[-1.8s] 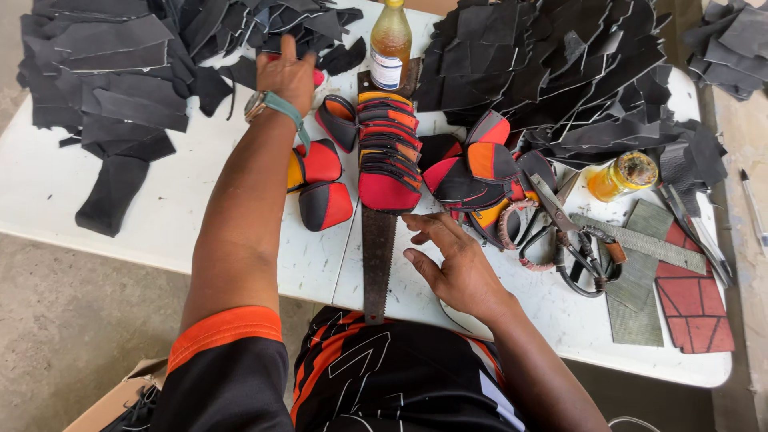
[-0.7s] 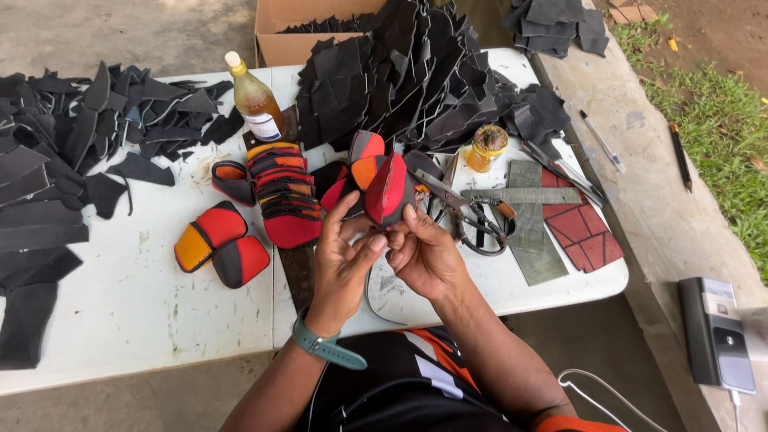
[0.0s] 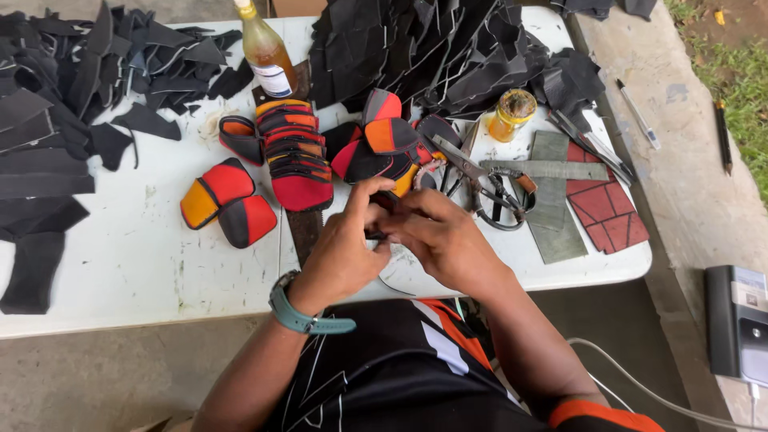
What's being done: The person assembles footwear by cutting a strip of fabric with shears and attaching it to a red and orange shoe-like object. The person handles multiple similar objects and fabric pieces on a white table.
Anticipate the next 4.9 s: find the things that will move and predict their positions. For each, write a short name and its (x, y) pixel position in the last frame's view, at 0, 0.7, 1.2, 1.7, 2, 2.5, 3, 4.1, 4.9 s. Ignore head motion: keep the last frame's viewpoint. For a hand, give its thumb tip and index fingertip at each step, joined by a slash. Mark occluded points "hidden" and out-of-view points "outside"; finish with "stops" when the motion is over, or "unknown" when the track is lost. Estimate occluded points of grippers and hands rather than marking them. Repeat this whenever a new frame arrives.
red and gray fabric shoe piece: (379, 216) (379, 230) (335, 204) (365, 200) (371, 209) (371, 216) (369, 204) (369, 217) (372, 209)
thin gray fabric strip: (389, 286) (389, 286) (384, 243) (382, 209) (385, 217) (381, 220) (392, 212) (385, 222) (389, 208)
left hand: (392, 242)/(389, 181) (405, 254)/(385, 213) (310, 207)/(308, 190) (354, 214)/(349, 200) (359, 215)/(364, 207) (363, 221)/(366, 207) (364, 219)/(360, 207) (357, 231)/(359, 226) (349, 209)/(361, 199)
right hand: (396, 244)/(384, 228) (394, 236)/(397, 230) (407, 296)/(391, 293) (394, 222)/(387, 212) (393, 222)/(393, 218) (388, 224)/(392, 221) (398, 227)/(397, 213) (397, 228)/(402, 226) (401, 213)/(403, 212)

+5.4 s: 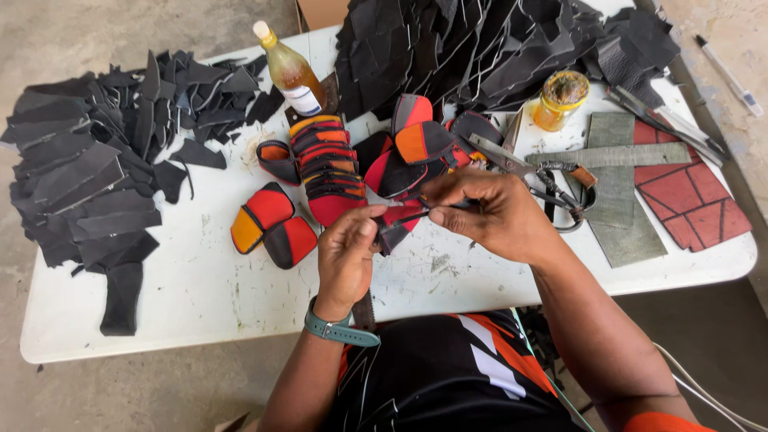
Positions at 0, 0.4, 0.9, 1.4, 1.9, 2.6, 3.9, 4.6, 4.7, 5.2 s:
thin gray fabric strip: (415, 216) (413, 221) (414, 220) (417, 220) (415, 229) (422, 233) (412, 235) (406, 237) stops
left hand: (369, 220)/(380, 205) (369, 225)/(393, 213) (396, 231)/(393, 210) (399, 231)/(383, 221) (406, 228)/(393, 224) (391, 243)/(369, 234) (391, 253)/(373, 231) (387, 250)/(370, 233) (387, 251)/(370, 233) (401, 240)/(373, 229)
right hand: (435, 217)/(438, 214) (432, 222)/(433, 219) (430, 220)/(431, 217) (429, 220)/(432, 216) (425, 225)/(428, 220) (439, 229)/(443, 222) (426, 228)/(434, 222) (416, 231)/(426, 224) (414, 232)/(425, 225) (410, 236)/(419, 227)

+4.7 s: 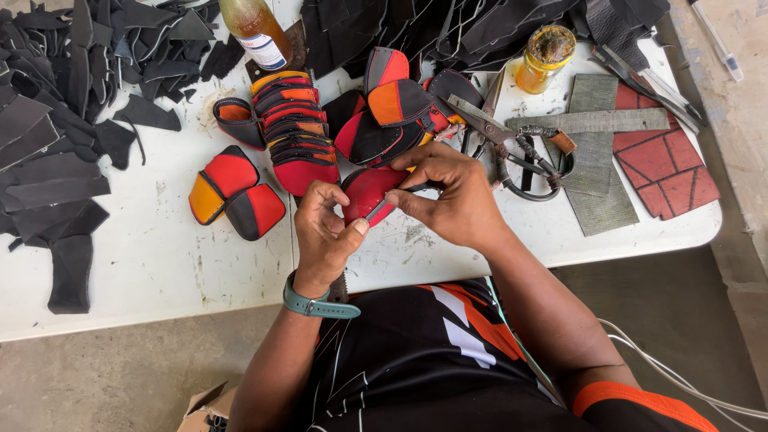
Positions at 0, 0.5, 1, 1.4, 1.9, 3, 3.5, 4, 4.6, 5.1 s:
red and gray fabric shoe piece: (371, 196) (368, 198) (368, 207) (369, 209) (376, 191) (375, 212) (376, 212) (381, 215) (391, 201) (399, 196)
thin gray fabric strip: (379, 208) (383, 210) (391, 204) (391, 208) hidden (378, 223) (381, 222) (393, 222) (399, 199) (404, 204)
left hand: (362, 221)/(344, 202) (378, 209)/(347, 197) (367, 223)/(333, 205) (365, 227)/(333, 208) (379, 221)/(365, 165) (357, 245)/(354, 177) (356, 245)/(357, 178) (371, 252)/(376, 183) (408, 242)/(379, 156) (414, 233)/(392, 185)
right hand: (390, 201)/(402, 194) (386, 205)/(396, 196) (415, 192)/(424, 188) (413, 194)/(421, 190) (392, 220)/(395, 211) (399, 205)/(401, 204) (400, 197)/(402, 184) (391, 238)/(381, 169) (410, 221)/(415, 160) (456, 198)/(454, 166)

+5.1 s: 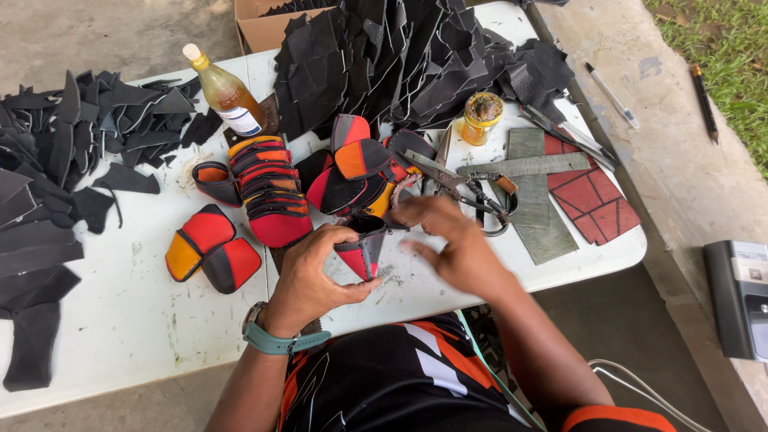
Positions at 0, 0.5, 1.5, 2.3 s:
red and gray fabric shoe piece: (361, 246) (352, 241) (357, 214) (355, 217)
thin gray fabric strip: (366, 253) (352, 247) (367, 217) (365, 220)
large metal shears: (460, 188) (462, 187) (439, 214) (436, 215)
left hand: (377, 279)/(354, 237) (368, 274)/(344, 231) (360, 250)/(362, 199) (356, 251)/(360, 198)
right hand: (412, 245)/(407, 217) (480, 215)/(491, 197) (458, 229)/(469, 216) (455, 236)/(464, 217)

